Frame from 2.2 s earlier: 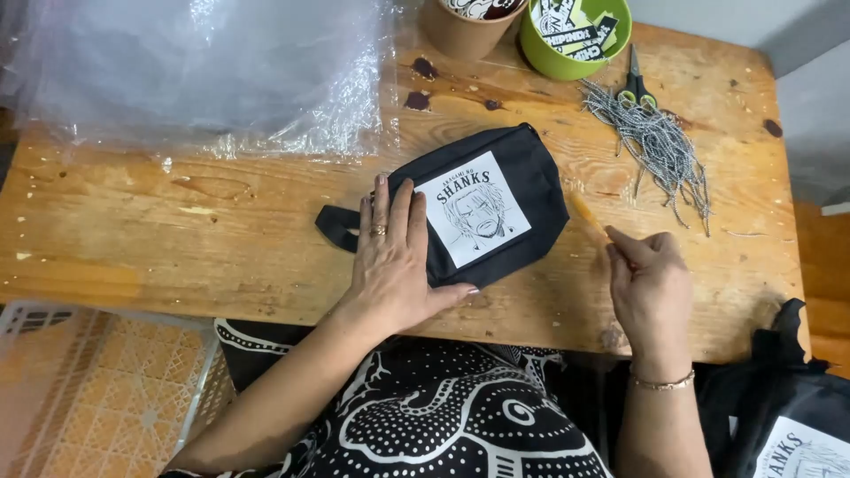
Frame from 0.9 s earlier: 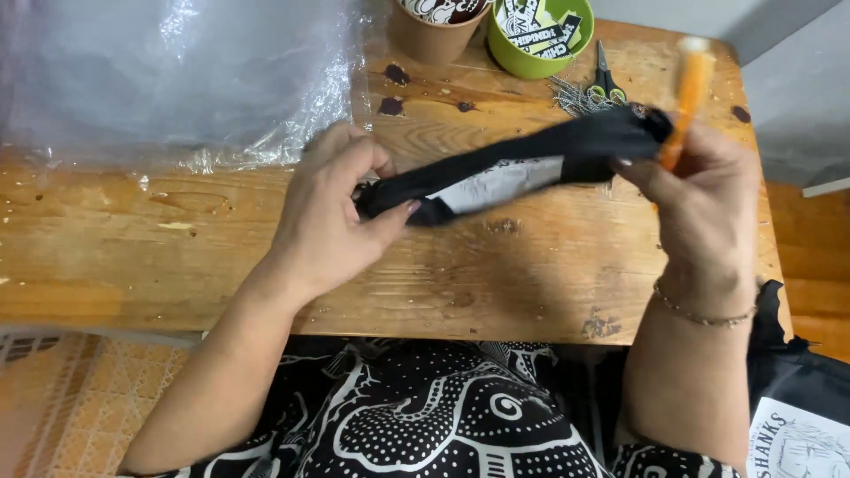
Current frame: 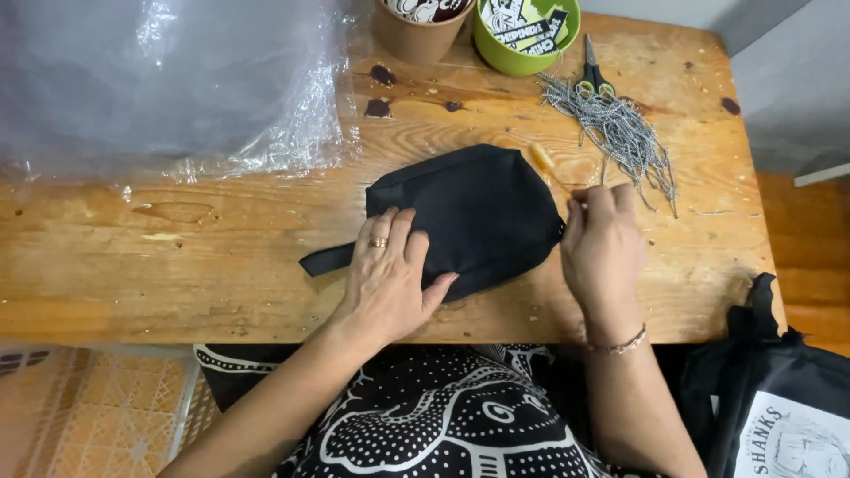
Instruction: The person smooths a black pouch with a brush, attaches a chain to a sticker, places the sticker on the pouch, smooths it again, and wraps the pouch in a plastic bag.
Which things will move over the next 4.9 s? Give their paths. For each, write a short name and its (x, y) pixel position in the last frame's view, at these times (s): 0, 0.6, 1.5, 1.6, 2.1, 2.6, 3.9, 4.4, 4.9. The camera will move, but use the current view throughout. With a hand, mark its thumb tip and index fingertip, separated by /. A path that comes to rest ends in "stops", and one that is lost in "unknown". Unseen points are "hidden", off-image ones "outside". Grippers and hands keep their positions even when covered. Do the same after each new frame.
black pouch with Shanks print: (465, 220) (453, 223) (440, 228) (435, 229) (438, 228) (438, 228) (451, 223) stops
orange toothbrush: (568, 190) (460, 200) (568, 181) (519, 189) (509, 173) (548, 203) (533, 179) (559, 176) (543, 189)
left hand: (454, 279)/(419, 240) (454, 280)/(422, 239) (445, 295)/(407, 242) (452, 288)/(415, 242) (462, 298)/(433, 221) (452, 304)/(441, 225) (436, 214)/(404, 175) (436, 241)/(400, 186) (433, 242)/(398, 187)
right hand: (571, 206)/(576, 203) (475, 211)/(465, 208) (573, 187)/(577, 183) (531, 200)/(530, 191) (510, 178)/(509, 174) (559, 217)/(556, 206) (530, 206)/(542, 181) (561, 189)/(564, 177) (546, 201)/(548, 193)

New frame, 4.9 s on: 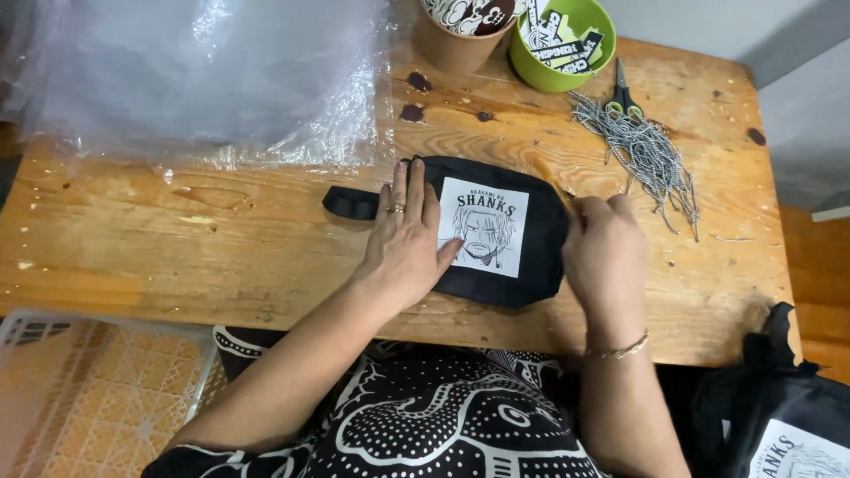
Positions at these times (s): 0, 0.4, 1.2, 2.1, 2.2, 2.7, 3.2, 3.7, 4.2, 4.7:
orange toothbrush: (568, 202) (606, 214) (550, 266) (517, 165) (473, 202) (546, 180) (619, 196) (664, 175) stops
left hand: (458, 245)/(427, 190) (459, 242)/(425, 189) (447, 238)/(423, 190) (453, 249)/(415, 168) (452, 248)/(416, 166) (453, 252)/(435, 198) (456, 257)/(425, 210) (455, 195)/(430, 164) (440, 184)/(433, 166) (509, 142)/(503, 111)
right hand: (571, 214)/(573, 207) (602, 226)/(604, 216) (546, 282)/(537, 268) (529, 177)/(518, 168) (493, 209)/(480, 204) (547, 198)/(546, 192) (621, 211)/(623, 204) (648, 179)/(649, 170) (634, 150)/(638, 145) (672, 131)/(673, 123)

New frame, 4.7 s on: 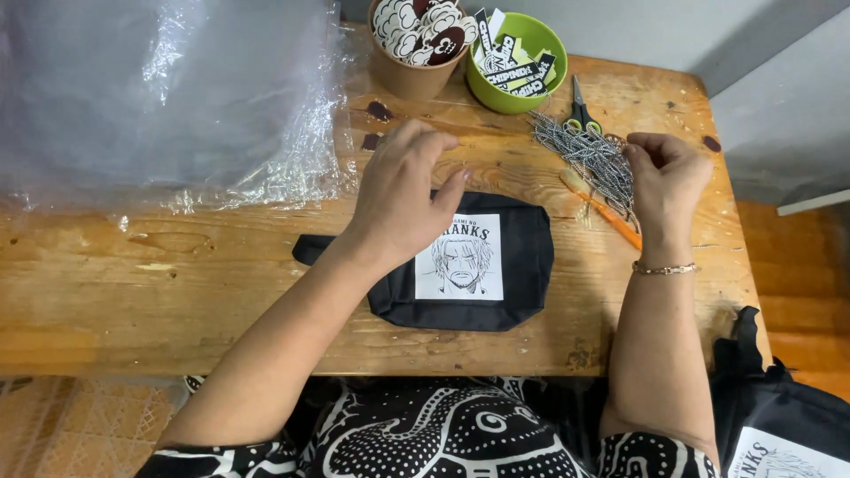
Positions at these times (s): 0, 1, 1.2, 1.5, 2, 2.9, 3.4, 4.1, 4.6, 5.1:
silver ball chain: (624, 146) (477, 199) (480, 197) (485, 180) (475, 200) hidden hidden outside (502, 131) (474, 178)
skull and crossbones sticker tag: hidden hidden hidden hidden hidden (448, 26) (454, 30) (475, 27) (448, 183) (443, 190)
left hand: (464, 174)/(456, 143) (467, 194)/(466, 201) (459, 189)/(451, 204) (444, 187)/(440, 197) (473, 194)/(464, 208) (431, 44)/(424, 21) (429, 38)/(426, 36) (456, 8)/outside (447, 156)/(448, 144) (438, 177)/(441, 161)
right hand: (628, 148)/(628, 140) (484, 204)/(483, 197) (502, 203)/(497, 193) (530, 170)/(520, 182) (463, 212)/(447, 161) (449, 45)/outside (446, 29)/(456, 9) outside (510, 134)/(503, 146) (474, 181)/(473, 173)

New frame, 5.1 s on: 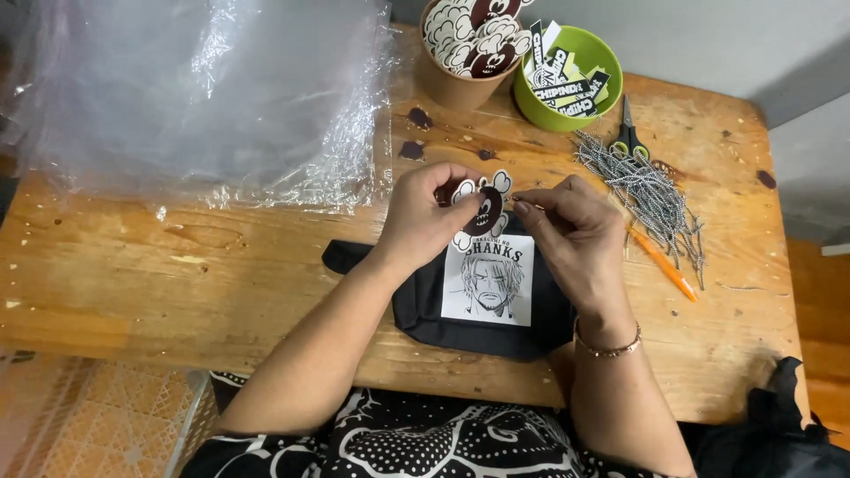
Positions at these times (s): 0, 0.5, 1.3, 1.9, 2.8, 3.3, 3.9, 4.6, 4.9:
skull and crossbones sticker tag: (483, 210) (495, 206) (496, 211) (497, 212) (500, 218) (495, 214) (502, 212) (502, 222) (500, 230)
left hand: (480, 196)/(484, 180) (493, 204)/(497, 187) (489, 200)/(499, 178) (494, 206)/(502, 186) (500, 211)/(510, 183) (491, 204)/(501, 183) (498, 208)/(504, 193) stops
right hand: (517, 205)/(517, 196) (506, 203)/(510, 199) (516, 199)/(518, 197) (511, 198)/(512, 199) (510, 200)/(511, 194) (509, 204)/(510, 201) (513, 202)/(513, 202) (512, 201)/(516, 195) (498, 205)/(506, 193)

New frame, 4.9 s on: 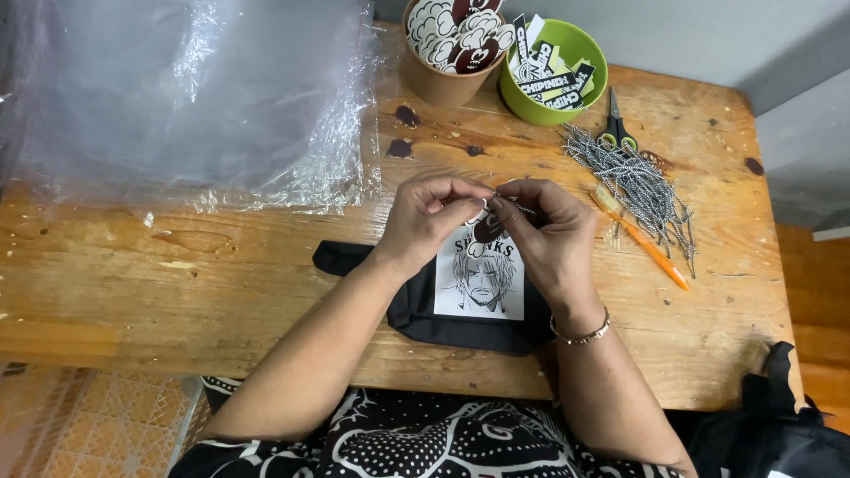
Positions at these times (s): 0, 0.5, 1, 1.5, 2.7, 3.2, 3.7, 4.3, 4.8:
silver ball chain: (513, 203) (516, 208) (514, 213) (524, 212) (492, 190) (521, 203) (501, 194) (498, 192) (494, 194)
skull and crossbones sticker tag: (487, 226) (489, 232) (491, 238) (500, 241) (481, 226) (486, 232) (490, 235) (488, 230) (486, 237)
left hand: (484, 200)/(491, 187) (488, 202)/(498, 188) (483, 199)/(491, 191) (486, 203)/(489, 196) (489, 193)/(497, 197) (503, 200)/(509, 202) (502, 202)/(504, 194) (497, 188)/(497, 190) (497, 191)/(499, 195)

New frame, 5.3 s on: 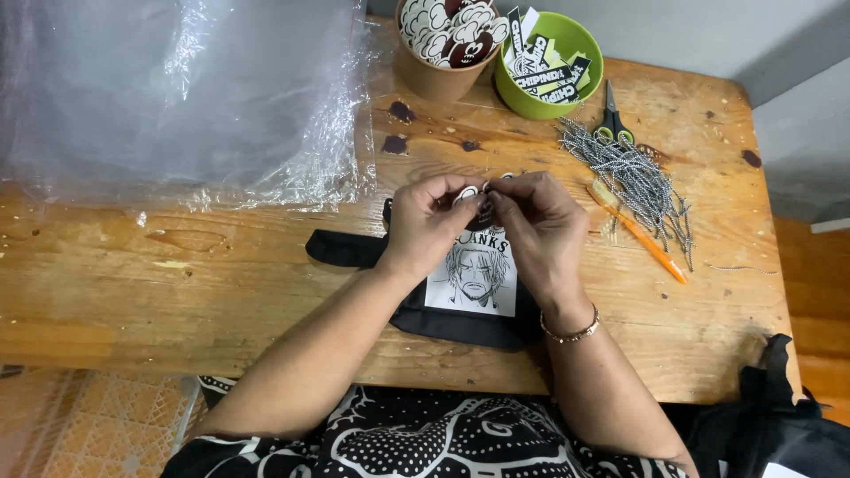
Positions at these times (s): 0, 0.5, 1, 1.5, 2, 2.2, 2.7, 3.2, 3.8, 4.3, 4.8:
silver ball chain: (486, 190) (500, 185) (489, 188) (492, 187) (483, 190) (483, 188) (490, 189) (485, 187) (480, 195) (506, 205) (517, 222)
skull and crossbones sticker tag: (481, 211) (480, 203) (480, 207) (486, 207) (483, 228) (484, 224) (489, 224) (480, 217) (488, 213) (486, 205) (478, 254)
left hand: (481, 194)/(482, 178) (474, 188)/(473, 171) (476, 195)/(480, 179) (486, 194)/(491, 178) (480, 190)/(483, 181) (472, 181)/(476, 176) (485, 190)/(488, 180) (492, 189)/(496, 193) (460, 172)/(469, 178) (442, 162)/(453, 168) (453, 176)/(457, 180)
right hand: (493, 195)/(492, 183) (507, 186)/(505, 189) (498, 189)/(499, 195) (500, 188)/(500, 190) (479, 194)/(481, 192) (479, 193)/(485, 188) (488, 190)/(497, 196) (487, 189)/(492, 197) (492, 198)/(485, 193) (558, 238)/(533, 223) (541, 210)/(535, 212)

